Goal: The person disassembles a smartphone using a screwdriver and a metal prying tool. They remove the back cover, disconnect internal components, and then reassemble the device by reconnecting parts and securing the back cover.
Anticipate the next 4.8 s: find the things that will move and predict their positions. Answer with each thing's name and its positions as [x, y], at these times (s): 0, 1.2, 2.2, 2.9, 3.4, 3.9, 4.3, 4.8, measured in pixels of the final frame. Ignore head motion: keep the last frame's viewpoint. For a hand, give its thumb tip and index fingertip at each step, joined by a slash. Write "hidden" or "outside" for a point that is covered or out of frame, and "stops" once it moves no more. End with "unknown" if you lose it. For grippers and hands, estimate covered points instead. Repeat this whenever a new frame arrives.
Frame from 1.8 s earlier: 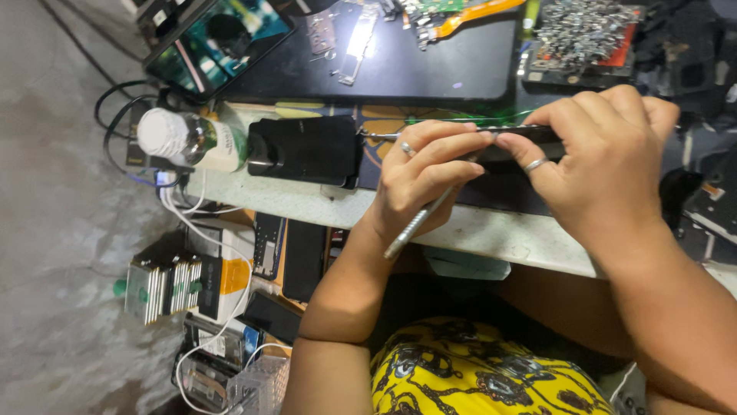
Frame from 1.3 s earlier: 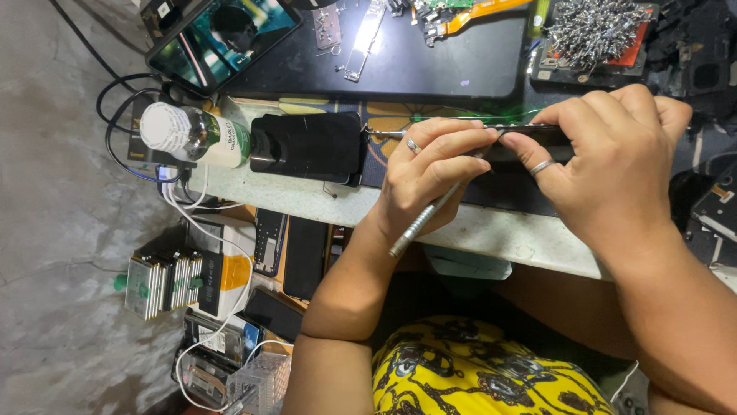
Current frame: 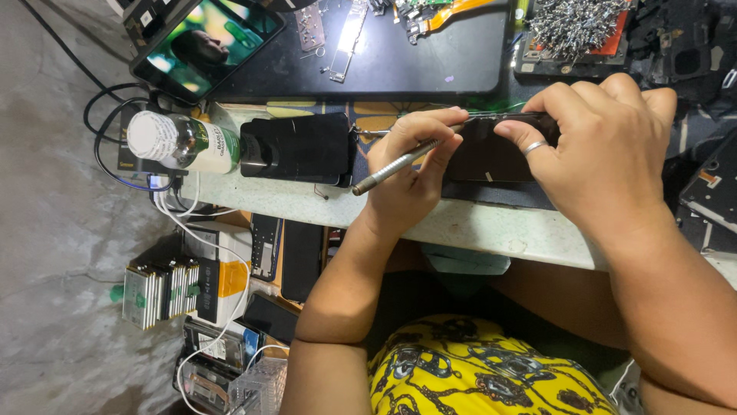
black smartphone with open back: [524, 138] [524, 142] [523, 143] [522, 143] [521, 145] [522, 146] [520, 149] [514, 158]
silver pen-shaped prying knife: [405, 161] [388, 145] [388, 151] [387, 156] [387, 146] [388, 123] [395, 90] [423, 219]
left hand: [459, 135]/[449, 129] [449, 136]/[432, 128] [451, 142]/[437, 134] [450, 143]/[435, 135] [455, 141]/[436, 135] [461, 136]/[446, 131] [462, 128]/[442, 114] [468, 176]/[468, 168]
right hand: [506, 130]/[541, 125] [519, 151]/[538, 136] [519, 151]/[538, 138] [518, 151]/[538, 138] [516, 157]/[536, 135] [516, 157]/[535, 134] [510, 155]/[533, 133] [492, 162]/[506, 129]

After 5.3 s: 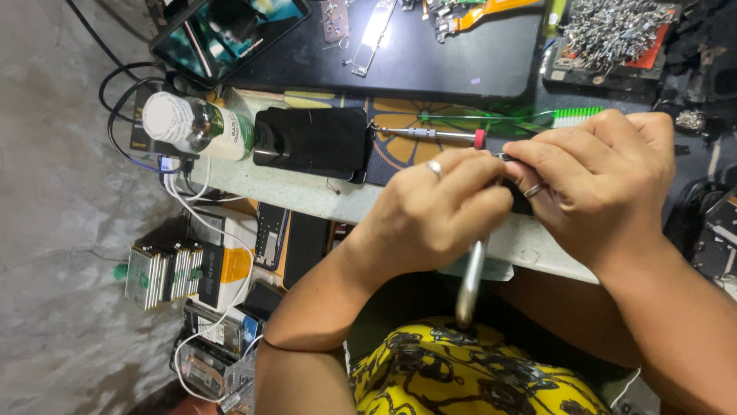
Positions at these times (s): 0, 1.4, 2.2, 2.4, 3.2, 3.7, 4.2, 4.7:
black smartphone with open back: [521, 173] [517, 179] [517, 175] [515, 177] [520, 157] [519, 154] [519, 156] [519, 161]
silver pen-shaped prying knife: [476, 263] [488, 163] [477, 86] [474, 109] [417, 169] [414, 180] [437, 152] [434, 137]
left hand: [494, 196]/[496, 190] [506, 162]/[499, 156] [513, 147]/[498, 125] [510, 147]/[492, 131] [474, 167]/[448, 148] [475, 171]/[447, 155] [496, 155]/[473, 142] [499, 151]/[474, 136]

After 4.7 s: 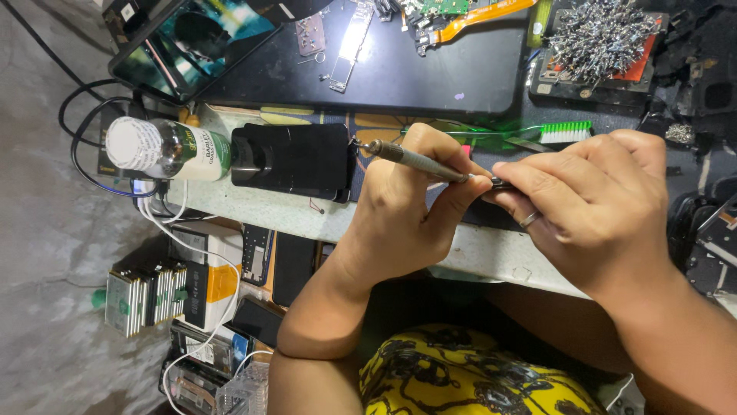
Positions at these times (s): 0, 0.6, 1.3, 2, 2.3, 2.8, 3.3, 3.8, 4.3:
black smartphone with open back: [509, 187] [533, 188] [522, 194] [514, 201] [521, 199] [541, 200] [558, 185] [545, 189] [532, 191]
silver pen-shaped prying knife: [420, 164] [415, 205] [429, 270] [431, 258] [431, 245] [423, 224] [420, 193] [423, 170] [432, 171]
long metal tweezers: [530, 145] [530, 145] [530, 145] [530, 145] [512, 154] [571, 128] outside [698, 220] [663, 235]
left hand: [488, 179]/[462, 164] [475, 199]/[452, 191] [474, 234]/[449, 230] [477, 232]/[456, 230] [478, 226]/[457, 221] [475, 213]/[450, 202] [476, 189]/[448, 175] [480, 179]/[456, 164] [485, 186]/[459, 168]
right hand: [498, 192]/[508, 168] [586, 138]/[581, 165] [522, 123]/[527, 114] [545, 156]/[568, 147] [552, 155]/[569, 146] [628, 120]/[601, 108] outside [598, 193]/[645, 187] [563, 200]/[562, 194]

